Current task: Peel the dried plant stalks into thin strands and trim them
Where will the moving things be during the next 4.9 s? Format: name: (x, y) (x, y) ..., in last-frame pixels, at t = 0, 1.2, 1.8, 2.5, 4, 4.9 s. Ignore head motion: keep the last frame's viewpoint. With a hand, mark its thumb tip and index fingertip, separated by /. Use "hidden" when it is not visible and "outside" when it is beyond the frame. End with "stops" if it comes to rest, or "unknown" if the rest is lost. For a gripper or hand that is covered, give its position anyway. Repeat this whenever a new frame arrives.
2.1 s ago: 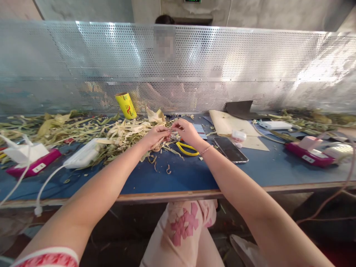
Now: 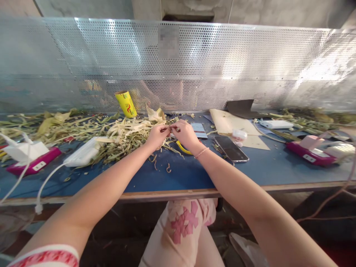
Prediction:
left hand: (171, 129)/(172, 133) (170, 130)/(170, 130) (172, 127)/(171, 129) (171, 127)/(172, 128) (172, 124)/(170, 128) (173, 123)/(173, 125)

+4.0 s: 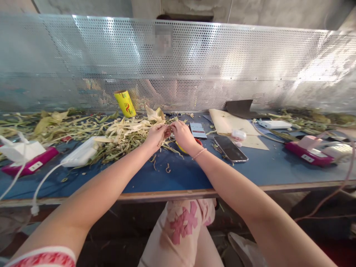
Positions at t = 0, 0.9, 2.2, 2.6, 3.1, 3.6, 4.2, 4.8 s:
left hand: (171, 124)/(169, 128) (172, 123)/(172, 125) (172, 123)/(170, 126) (173, 124)/(171, 127) (174, 125)/(171, 128) (178, 128)/(174, 131) (173, 128)/(172, 130) (175, 126)/(172, 129)
right hand: (173, 127)/(169, 129) (173, 124)/(169, 126) (174, 122)/(172, 123) (174, 125)/(177, 130) (174, 126)/(180, 131) (176, 126)/(180, 132) (174, 123)/(177, 128) (174, 122)/(175, 127)

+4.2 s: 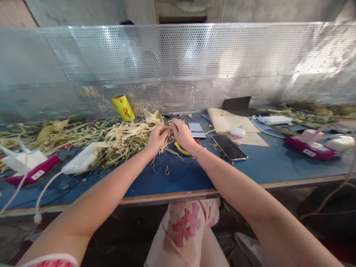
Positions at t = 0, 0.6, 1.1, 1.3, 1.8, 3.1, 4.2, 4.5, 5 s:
left hand: (171, 129)/(170, 132) (172, 128)/(170, 131) (167, 127)/(166, 130) (168, 126)/(167, 130) (169, 126)/(167, 130) (167, 127)/(166, 131) (164, 123)/(162, 130) (166, 125)/(164, 131) (166, 128)/(165, 132)

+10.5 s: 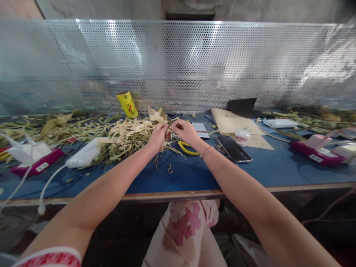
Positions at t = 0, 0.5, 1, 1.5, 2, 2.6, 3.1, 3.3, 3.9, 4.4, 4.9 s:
left hand: (169, 124)/(168, 129) (175, 126)/(173, 128) (173, 127)/(174, 128) (173, 129)/(172, 128) (173, 128)/(174, 128) (172, 126)/(172, 127) (174, 128)/(173, 127) (174, 128)/(173, 128) (175, 130)/(172, 127) (173, 125)/(172, 129) (170, 124)/(169, 129)
right hand: (171, 127)/(173, 130) (174, 127)/(174, 129) (173, 124)/(174, 128) (171, 124)/(174, 127) (177, 121)/(178, 124) (174, 126)/(176, 125) (174, 125)/(174, 126) (175, 125)/(174, 126) (175, 125)/(175, 128) (173, 128)/(174, 132) (174, 126)/(173, 133)

